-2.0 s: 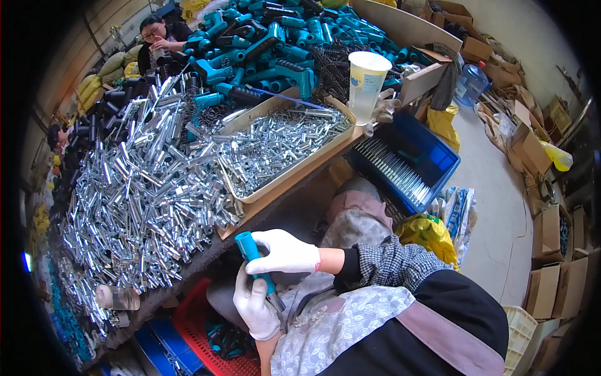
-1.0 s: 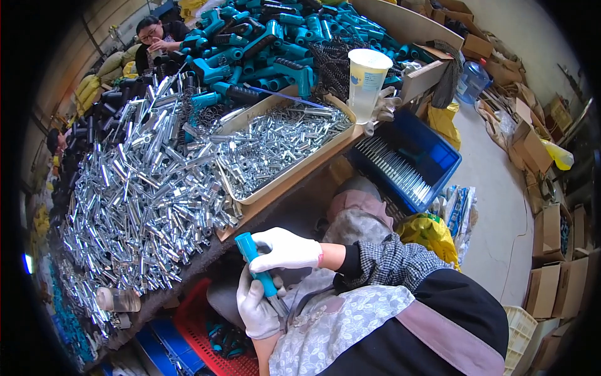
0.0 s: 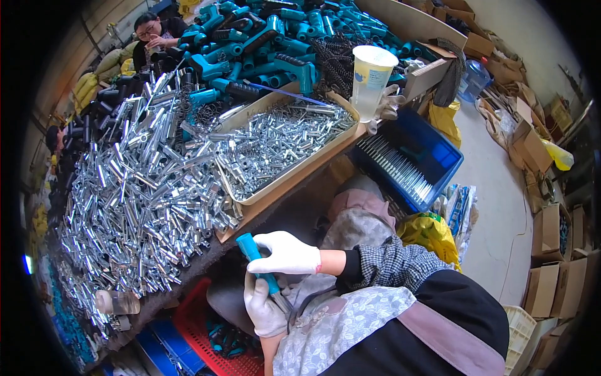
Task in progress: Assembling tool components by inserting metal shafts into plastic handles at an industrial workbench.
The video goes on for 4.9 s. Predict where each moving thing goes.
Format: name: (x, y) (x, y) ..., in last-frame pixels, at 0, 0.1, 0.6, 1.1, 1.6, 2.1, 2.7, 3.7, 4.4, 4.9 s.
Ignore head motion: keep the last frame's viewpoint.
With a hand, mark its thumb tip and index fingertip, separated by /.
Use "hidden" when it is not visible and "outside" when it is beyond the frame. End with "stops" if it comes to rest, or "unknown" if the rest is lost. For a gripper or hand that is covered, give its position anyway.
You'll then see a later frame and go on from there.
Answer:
teal plastic barrel with metal tube: (259, 265) (261, 264) (260, 253) (250, 263) (257, 262) (263, 263) (278, 249) (293, 260) (286, 256) (285, 254)
black plastic sleeve: hidden hidden hidden hidden (230, 100) (225, 94) (280, 93) (286, 210) (279, 210) (285, 210)
left hand: (259, 278)/(261, 260) (261, 275)/(253, 260) (265, 271)/(257, 252) (242, 280)/(255, 257) (247, 279)/(262, 254) (255, 281)/(269, 253) (274, 263)/(280, 242) (291, 274)/(292, 253) (289, 272)/(287, 251) (284, 270)/(283, 249)
right hand: (249, 269)/(259, 257) (249, 269)/(259, 255) (255, 263)/(252, 249) (244, 167)/(240, 165) (229, 113)/(236, 102) (227, 103)/(226, 90) (278, 109)/(275, 88) (304, 191)/(276, 178) (286, 203)/(266, 186) (284, 208)/(276, 191)

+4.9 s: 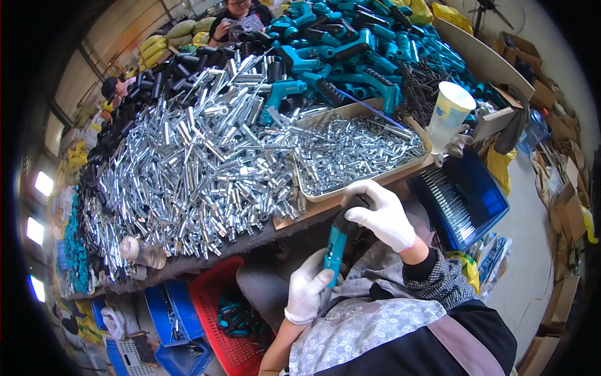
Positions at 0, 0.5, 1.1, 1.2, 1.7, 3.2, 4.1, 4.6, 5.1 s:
teal plastic barrel with metal tube: (334, 256) (327, 273) (320, 271) (320, 272) (323, 269) (341, 262) (351, 258) (336, 266) (327, 258)
black plastic sleeve: (348, 216) (327, 249) (320, 256) (321, 255) (324, 252) (354, 251) (365, 247) (348, 254) (337, 242)
black coil spring: hidden hidden hidden hidden hidden (373, 231) (384, 230) (368, 234) (350, 218)
teal and black pistol-grip handle: (383, 86) (383, 86) (383, 86) (383, 86) (383, 86) (383, 86) (383, 86) (383, 86) (370, 87)
yellow and white drink cup: (449, 116) (449, 116) (449, 116) (449, 116) (449, 116) (449, 116) (437, 103) (441, 108) (441, 107)
left hand: (331, 270)/(332, 251) (327, 264)/(332, 241) (323, 268)/(324, 260) (323, 268)/(324, 261) (329, 267)/(328, 258) (362, 266)/(347, 240) (372, 263)/(362, 237) (359, 270)/(341, 243) (346, 256)/(333, 237)
right hand: (349, 214)/(344, 197) (329, 248)/(320, 231) (401, 112)/(402, 111) (411, 112)/(411, 112) (396, 98)/(395, 96) (405, 202)/(406, 192) (424, 121)/(444, 104) (439, 126)/(459, 107) (367, 101)/(376, 81)

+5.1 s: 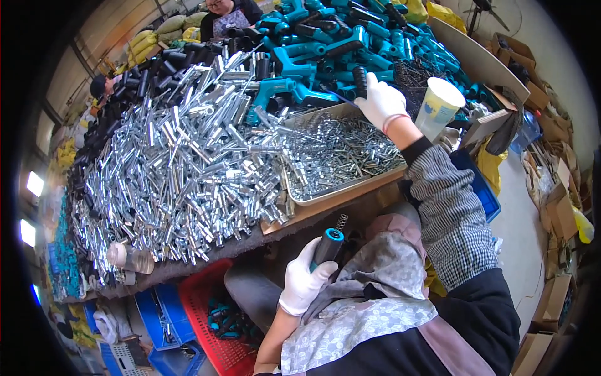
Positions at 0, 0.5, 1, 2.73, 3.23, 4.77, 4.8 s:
teal plastic barrel with metal tube: (317, 263) (308, 271) (316, 268) (291, 298) (287, 294) (284, 288) (285, 288)
black plastic sleeve: (328, 247) (317, 255) (328, 251) (311, 292) (306, 285) stops
black coil spring: (341, 223) (328, 228) (338, 225) hidden hidden hidden hidden
teal and black pistol-grip handle: (362, 87) (341, 124) (334, 176) (344, 264) (339, 280) stops
left hand: (337, 262)/(323, 241) (328, 271)/(316, 247) (337, 265)/(320, 244) (310, 309)/(312, 285) (305, 302)/(303, 276) (290, 286)/(296, 263) (290, 290)/(294, 268)
right hand: (359, 102)/(369, 81) (364, 115)/(368, 90) (360, 171)/(355, 152) (348, 285)/(328, 283) (345, 285)/(323, 268) (334, 279)/(317, 262) (333, 277)/(316, 261)

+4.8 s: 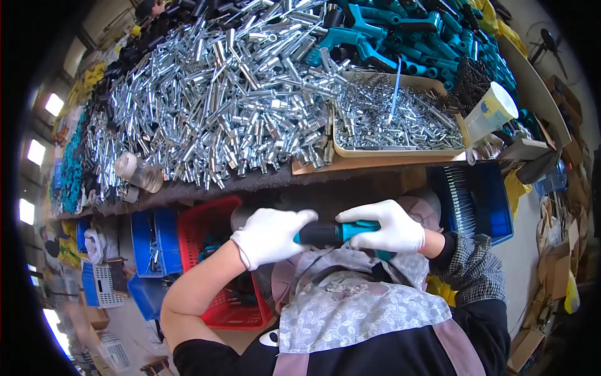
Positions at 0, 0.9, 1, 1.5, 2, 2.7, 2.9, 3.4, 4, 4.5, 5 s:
teal plastic barrel with metal tube: (298, 235) (303, 255) (304, 257) (306, 267) (317, 245) (351, 198) (351, 211) (348, 233) (348, 238) (349, 237) (366, 265)
black plastic sleeve: (319, 234) (328, 258) (314, 248) (326, 264) (336, 247) (361, 210) hidden hidden hidden hidden hidden
teal and black pistol-grip handle: (366, 231) (367, 250) (359, 235) (372, 249) (369, 251) (376, 243) (395, 218) (395, 229) (403, 229) (407, 227) (395, 254)
small metal nozzle fitting: hidden hidden hidden hidden hidden (315, 132) (314, 190) (311, 227) (308, 235) (306, 234) (323, 276)
left hand: (302, 239)/(314, 217) (322, 258)/(318, 243) (319, 250)/(312, 234) (321, 262)/(319, 247) (317, 243)/(318, 231) (316, 138)/(312, 129) (313, 188)/(312, 183) (302, 237)/(313, 227) (306, 247)/(313, 226) (310, 242)/(314, 225) (317, 278)/(331, 275)
right hand: (354, 235)/(340, 215) (367, 219)/(353, 202) (379, 206)/(359, 192) (369, 214)/(350, 212) (335, 233)/(327, 233) (342, 210)/(337, 187) (340, 222)/(337, 190) (338, 242)/(332, 228) (339, 250)/(333, 235) (338, 250)/(335, 231) (357, 269)/(355, 277)

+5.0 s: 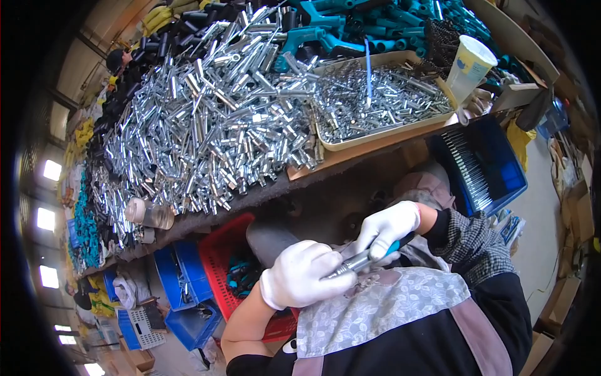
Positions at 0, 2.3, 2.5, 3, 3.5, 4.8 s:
teal and black pistol-grip handle: (406, 235) (350, 231) (352, 227) (353, 225) hidden hidden
left hand: (333, 275)/(345, 269) (350, 243)/(345, 225) (354, 239)/(346, 224) (358, 236)/(347, 221) (360, 223)/(353, 219) (365, 220)/(361, 215)
right hand: (369, 258)/(371, 267) (365, 232)/(362, 230) (353, 225)/(353, 229) (352, 228)/(353, 231) (344, 203)/(341, 200) (355, 194)/(352, 194)

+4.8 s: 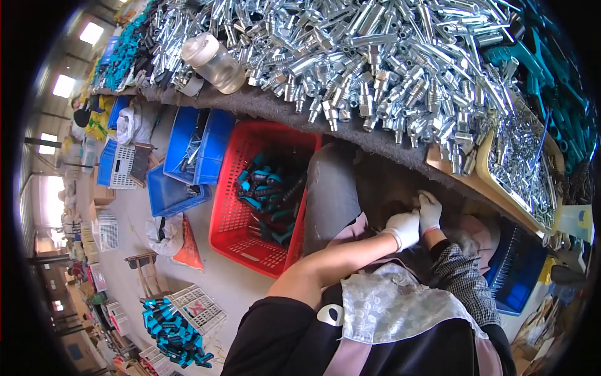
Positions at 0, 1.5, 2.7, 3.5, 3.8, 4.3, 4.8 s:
thin metal shaft: hidden hidden (471, 39) (385, 123) (390, 130) (421, 199) (429, 228)
short metal tube: hidden hidden hidden hidden hidden (459, 198) (434, 230)
left hand: (415, 227)/(414, 219) (281, 227)/(286, 226) (470, 51)/(469, 37) (385, 110)/(398, 109) (394, 119)/(406, 117) (445, 197)/(440, 182) (438, 235)/(451, 207)
right hand: (421, 195)/(417, 192) (424, 221)/(417, 219) (517, 58)/(519, 57) (457, 42)/(459, 43) (485, 28)/(485, 31) (478, 205)/(467, 188) (424, 233)/(434, 222)

